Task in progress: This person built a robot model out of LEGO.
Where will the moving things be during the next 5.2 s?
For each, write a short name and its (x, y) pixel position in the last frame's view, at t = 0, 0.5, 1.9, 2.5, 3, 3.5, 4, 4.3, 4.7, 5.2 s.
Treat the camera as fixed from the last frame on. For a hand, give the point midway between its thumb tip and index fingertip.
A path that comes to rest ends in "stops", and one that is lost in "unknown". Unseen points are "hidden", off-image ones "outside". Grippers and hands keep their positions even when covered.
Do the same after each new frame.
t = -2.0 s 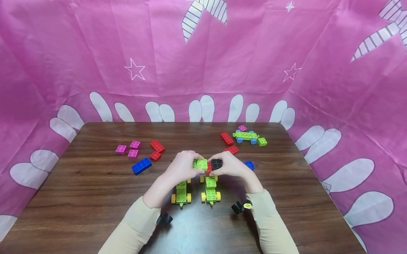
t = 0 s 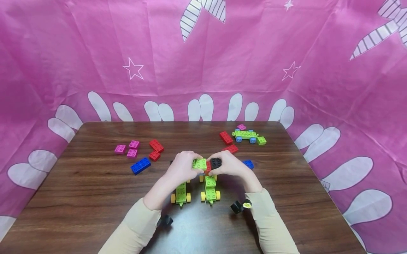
left hand: (207, 167) (207, 167) (207, 168) (208, 167) (208, 167) (208, 167) (208, 166) (208, 166) (208, 166) (193, 159)

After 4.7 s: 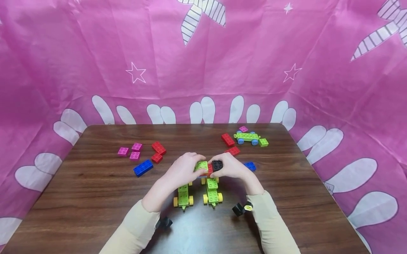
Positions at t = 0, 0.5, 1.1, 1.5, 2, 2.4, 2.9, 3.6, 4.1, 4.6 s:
blue rectangular brick: (143, 168) (143, 168) (143, 168) (145, 167) (144, 167) (144, 167) (144, 167) (143, 163) (150, 156) (167, 154)
left hand: (210, 168) (194, 160) (155, 158) (146, 166) (147, 169) (148, 170) (147, 170) (147, 164) (154, 157) (173, 155)

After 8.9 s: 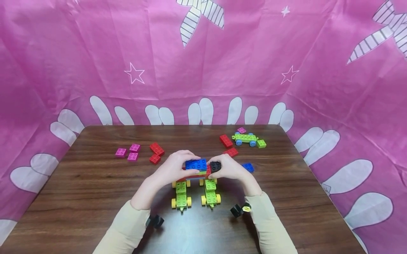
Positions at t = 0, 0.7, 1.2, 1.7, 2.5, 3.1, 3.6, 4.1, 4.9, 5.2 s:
right hand: (210, 174) (210, 173) (210, 174) (210, 173) (210, 174) (210, 174) (210, 174) (210, 174) (211, 173) (216, 167)

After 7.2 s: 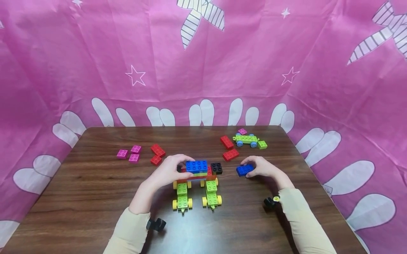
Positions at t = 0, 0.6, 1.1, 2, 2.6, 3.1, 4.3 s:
blue rectangular brick: (245, 169) (244, 169) (240, 159) (211, 152) (197, 159) (195, 161) (195, 163)
right hand: (248, 171) (248, 171) (243, 160) (213, 154) (199, 161) (196, 165) (196, 166)

